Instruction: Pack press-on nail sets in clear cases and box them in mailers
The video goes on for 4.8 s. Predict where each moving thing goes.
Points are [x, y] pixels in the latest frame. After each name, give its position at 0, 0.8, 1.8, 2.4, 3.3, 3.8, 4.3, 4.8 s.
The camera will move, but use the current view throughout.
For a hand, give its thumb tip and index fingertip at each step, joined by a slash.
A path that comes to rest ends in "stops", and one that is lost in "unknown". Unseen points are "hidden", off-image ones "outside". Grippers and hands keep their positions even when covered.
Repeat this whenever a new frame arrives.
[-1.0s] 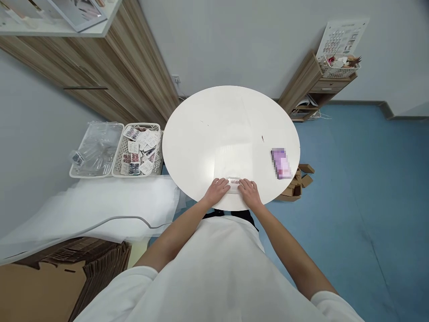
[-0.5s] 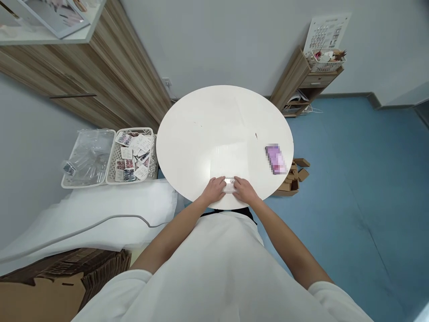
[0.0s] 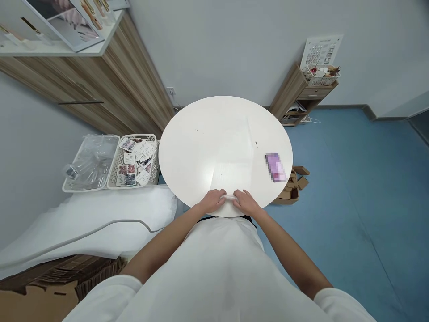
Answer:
clear press-on nail case: [229, 197] [228, 192] [228, 194] [227, 186] hidden hidden hidden hidden
white foam wrap: [231, 182] [227, 178] [226, 181] [227, 180] [224, 183] [224, 183] [223, 195] [222, 184]
left hand: [225, 199]/[227, 196] [216, 190]/[216, 183] [223, 197]/[222, 194] [214, 192]/[215, 178] [215, 188]/[215, 183] [216, 193]/[218, 181] [218, 205]/[222, 195] [211, 180]/[210, 179]
right hand: [234, 199]/[234, 199] [239, 184]/[239, 182] [233, 196]/[233, 193] [240, 185]/[242, 177] [234, 184]/[234, 184] [232, 190]/[231, 181] [230, 205]/[228, 196] [236, 180]/[236, 179]

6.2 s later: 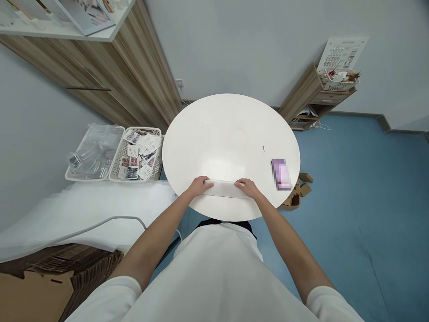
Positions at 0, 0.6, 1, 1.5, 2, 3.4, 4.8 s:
white foam wrap: [224, 188] [226, 187] [222, 185] [221, 182] [220, 184] [228, 177] [228, 178]
left hand: [213, 185]/[211, 183] [224, 202]/[227, 189] [227, 204]/[231, 191] [226, 206]/[231, 193] [214, 193]/[199, 185] [225, 191]/[228, 184] [227, 180]/[219, 176]
right hand: [237, 184]/[236, 184] [237, 188]/[247, 184] [236, 185]/[238, 185] [233, 189]/[230, 183] [230, 193]/[229, 180] [230, 188]/[229, 180] [233, 173]/[235, 169]

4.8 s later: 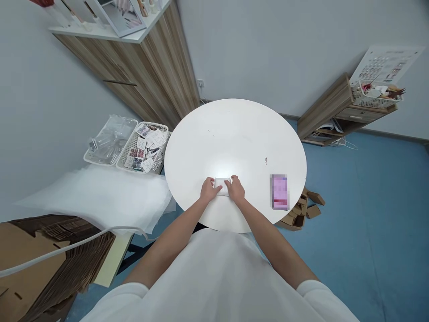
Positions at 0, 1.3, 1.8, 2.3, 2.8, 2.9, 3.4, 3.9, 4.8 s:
white foam wrap: [223, 186] [225, 188] [198, 170] [180, 152] stops
left hand: [221, 188]/[214, 183] [220, 186]/[215, 186] [192, 173]/[189, 168] [172, 154]/[173, 152] [172, 155]/[170, 151] [173, 158]/[170, 152] [173, 177]/[173, 173] [136, 214]/[137, 209] [45, 284]/[50, 278]
right hand: [228, 182]/[232, 179] [232, 192]/[234, 192] [201, 174]/[205, 171] [183, 156]/[186, 152] [181, 156]/[189, 151] [181, 157]/[191, 152] [194, 184]/[198, 174] [164, 207]/[166, 199] [59, 244]/[57, 238]

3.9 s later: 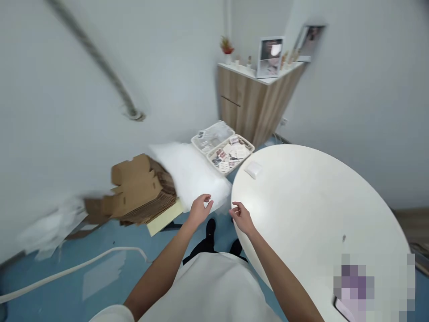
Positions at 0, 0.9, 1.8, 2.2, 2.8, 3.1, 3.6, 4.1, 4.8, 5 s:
brown cardboard mailer box: [134, 185] [136, 187] [132, 179] [124, 183] [140, 179] [165, 177] [251, 209] [285, 225] [282, 225] [284, 222]
left hand: [211, 202]/[210, 198] [139, 207]/[141, 204] [119, 206]/[126, 203] [117, 213]/[126, 209] [102, 203]/[107, 197] [133, 191]/[139, 189] [224, 202]/[228, 198] [264, 218]/[267, 211] [261, 238]/[267, 237] [261, 231]/[262, 236]
right hand: [230, 211]/[231, 204] [158, 187]/[159, 182] [145, 209]/[150, 204] [129, 190]/[141, 173] [155, 183]/[160, 168] [171, 189]/[180, 174] [258, 235]/[273, 231] [299, 259]/[309, 249] [304, 241]/[304, 233] [303, 241]/[305, 230]

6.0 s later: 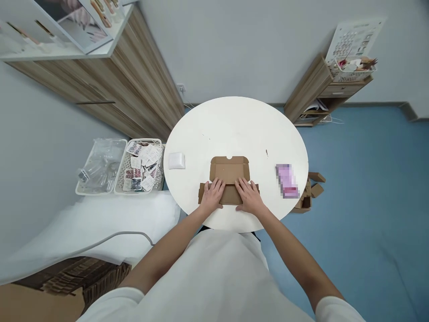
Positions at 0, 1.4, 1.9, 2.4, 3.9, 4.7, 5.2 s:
brown cardboard mailer box: [229, 182] [224, 185] [223, 186] [223, 187] [232, 184] [234, 182] [238, 177]
left hand: [221, 206]/[227, 184] [210, 193]/[207, 189] [207, 197]/[208, 194] [213, 216]/[212, 185] [227, 211]/[218, 187] [218, 203]/[219, 194] [222, 195]/[219, 189]
right hand: [236, 207]/[235, 183] [230, 211]/[228, 185] [228, 215]/[228, 187] [229, 215]/[228, 187] [248, 198]/[250, 195] [252, 202]/[251, 197] [254, 195]/[253, 191]

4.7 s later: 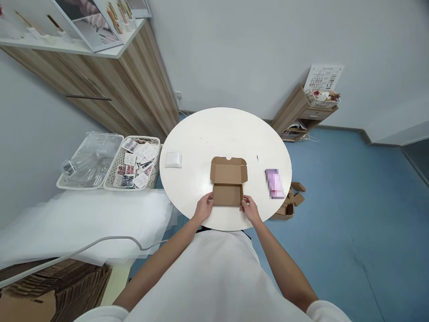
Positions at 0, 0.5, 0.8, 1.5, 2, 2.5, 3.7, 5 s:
white foam wrap: [174, 159] [174, 159] [174, 159] [174, 159] [174, 162] [216, 181] [232, 188] [229, 183]
left hand: [212, 202]/[213, 193] [216, 194]/[213, 189] [216, 196]/[214, 193] [170, 170]/[161, 166] [171, 168]/[168, 161] [210, 189]/[206, 180] [228, 194]/[226, 186] [215, 177]/[213, 171]
right hand: [243, 201]/[243, 197] [245, 194]/[244, 191] [245, 196]/[246, 191] [188, 178]/[192, 170] [179, 167]/[181, 160] [224, 187]/[225, 182] [243, 189]/[239, 185] [246, 172]/[243, 166]

